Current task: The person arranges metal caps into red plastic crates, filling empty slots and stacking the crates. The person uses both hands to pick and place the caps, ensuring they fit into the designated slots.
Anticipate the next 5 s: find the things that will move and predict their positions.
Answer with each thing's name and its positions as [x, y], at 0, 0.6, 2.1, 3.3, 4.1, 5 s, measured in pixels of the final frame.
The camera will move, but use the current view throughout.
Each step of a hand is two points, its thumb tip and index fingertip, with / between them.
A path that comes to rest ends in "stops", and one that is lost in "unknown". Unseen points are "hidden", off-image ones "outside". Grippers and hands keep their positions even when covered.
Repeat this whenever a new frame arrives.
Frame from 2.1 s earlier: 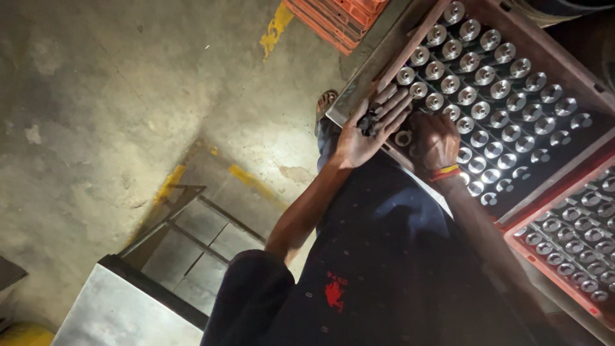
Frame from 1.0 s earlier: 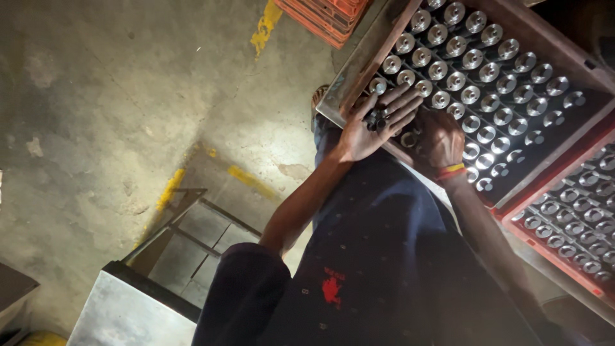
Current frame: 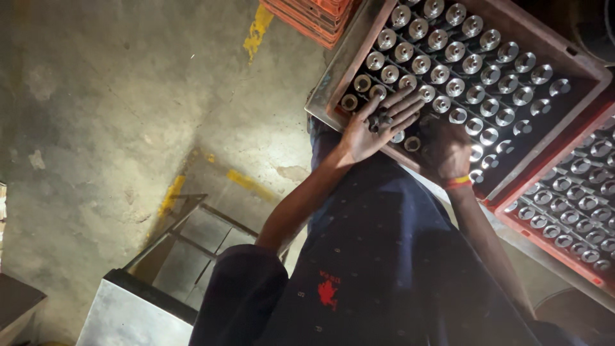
handful of small black caps: [380, 122] [397, 121] [391, 131] [397, 130] [374, 111] [381, 112]
left hand: [378, 93]/[413, 87] [395, 94]/[431, 92] [398, 100]/[424, 110] [393, 86]/[423, 101] [366, 74]/[418, 81] [365, 71]/[423, 80]
right hand: [436, 133]/[433, 119] [409, 133]/[421, 117] [424, 131]/[433, 113] [418, 125]/[420, 106] [471, 67]/[472, 66] [496, 64]/[503, 64]

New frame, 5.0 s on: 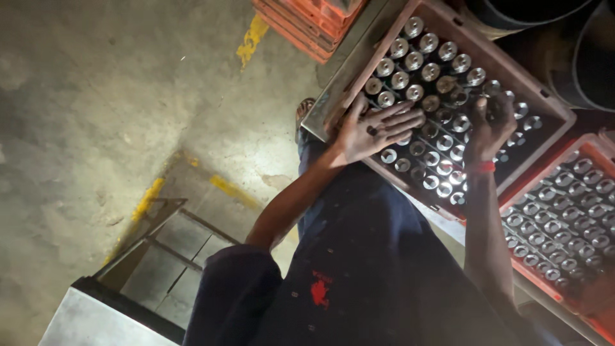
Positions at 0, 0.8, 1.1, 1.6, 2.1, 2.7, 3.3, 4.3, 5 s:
handful of small black caps: hidden hidden hidden hidden hidden hidden hidden [382, 156] [351, 124]
left hand: [359, 91]/[412, 104] [364, 92]/[411, 101] [360, 101]/[408, 106] [321, 114]/[367, 107] [329, 113]/[381, 109] [300, 159]/[344, 137] [317, 193]/[354, 169] [375, 131]/[390, 139] [346, 105]/[361, 111]
right hand: [477, 95]/[482, 95] [420, 126]/[426, 109] [428, 119]/[435, 112] [464, 58]/[478, 46] [488, 54]/[497, 40] [540, 33]/[538, 28] [536, 3]/outside [406, 137]/[413, 132] [445, 95]/[440, 92]

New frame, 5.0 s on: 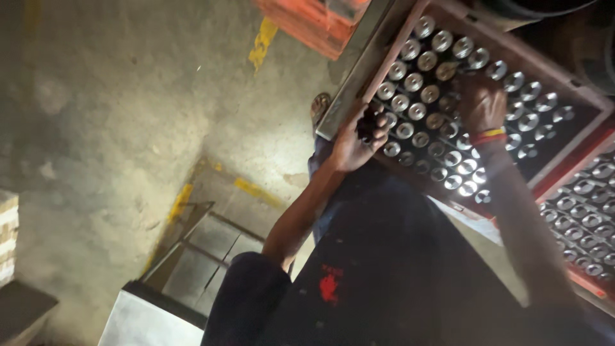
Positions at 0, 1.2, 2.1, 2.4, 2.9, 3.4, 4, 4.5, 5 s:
handful of small black caps: [368, 125] [364, 150] hidden hidden [377, 130] [381, 136] [373, 141] [399, 147] [376, 137]
left hand: [362, 106]/[378, 111] [377, 146]/[376, 140] [353, 140]/[349, 133] [363, 139]/[366, 148] [380, 111]/[389, 119] [391, 121]/[399, 120] [377, 125]/[381, 134] [401, 133]/[410, 123] [381, 117]/[393, 124]
right hand: [466, 84]/[460, 81] [421, 156]/[419, 152] [426, 156]/[425, 148] [425, 158]/[424, 143] [456, 108]/[459, 101] [433, 114]/[445, 99] [434, 126]/[433, 120] [419, 129]/[417, 122] [422, 113]/[423, 106]

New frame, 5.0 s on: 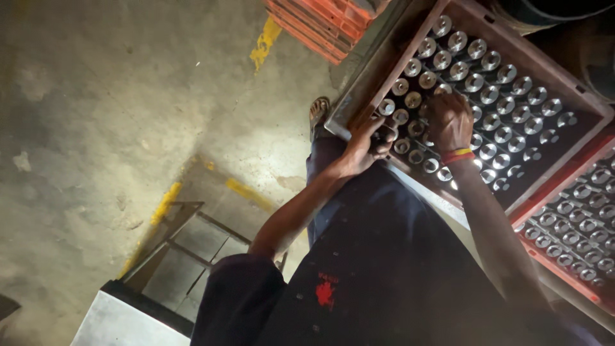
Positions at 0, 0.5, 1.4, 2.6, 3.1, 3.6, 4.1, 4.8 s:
handful of small black caps: [379, 138] [394, 145] [401, 146] [382, 129] [394, 134] [374, 124] hidden hidden
left hand: [384, 119]/[396, 126] [397, 123]/[406, 122] [404, 134]/[412, 125] [383, 107]/[388, 113] [403, 127]/[408, 114] [351, 92]/[400, 88] [367, 90]/[413, 80] [317, 104]/[362, 87]
right hand: [425, 118]/[426, 111] [423, 124]/[427, 117] [422, 129]/[419, 122] [469, 66]/[466, 61] [421, 118]/[424, 102] [458, 49]/[456, 47] [412, 121]/[418, 103] [435, 60]/[433, 57]

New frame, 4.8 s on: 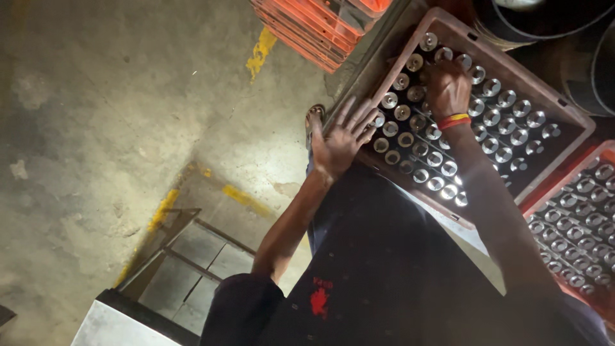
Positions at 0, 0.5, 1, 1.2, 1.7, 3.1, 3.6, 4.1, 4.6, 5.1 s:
handful of small black caps: hidden hidden hidden hidden hidden [399, 131] [359, 125] [389, 136] [359, 128] [366, 134]
left hand: [310, 114]/[355, 97] [353, 118]/[339, 95] [331, 92]/[313, 76] [324, 91]/[308, 76] [322, 85]/[306, 71] [382, 112]/[409, 111] [345, 106]/[375, 93] [377, 115]/[411, 112] [350, 111]/[369, 107] [366, 118]/[380, 112]
right hand: [426, 71]/[423, 68] [572, 42]/[579, 35] [542, 38]/[542, 34] [552, 25]/[549, 21] outside [421, 111]/[428, 103] [411, 96]/[410, 91] [402, 149]/[414, 139] [416, 117]/[417, 108] [399, 125]/[405, 106]

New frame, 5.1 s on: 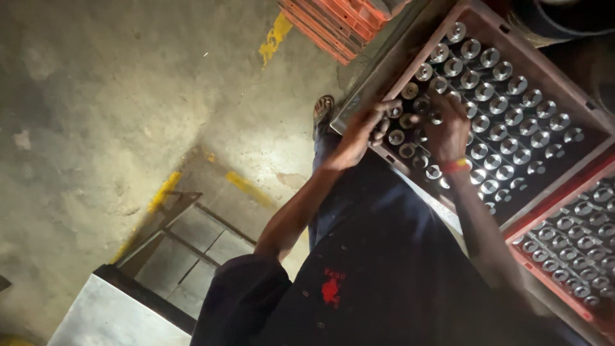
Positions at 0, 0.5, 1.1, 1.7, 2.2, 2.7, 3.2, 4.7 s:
handful of small black caps: [379, 127] [365, 127] [391, 130] [383, 120] [376, 126] [380, 120] [377, 136] hidden
left hand: [380, 110]/[394, 105] [363, 109]/[375, 112] [393, 115]/[399, 111] [382, 99]/[393, 99] [377, 101]/[387, 111] [379, 103]/[393, 96] [382, 114]/[394, 116] [394, 65]/[371, 59]
right hand: [413, 120]/[421, 102] [413, 103]/[416, 96] [415, 105]/[416, 97] [426, 91]/[433, 81] [446, 74]/[449, 68] [440, 90]/[439, 84] [459, 69]/[468, 60] outside

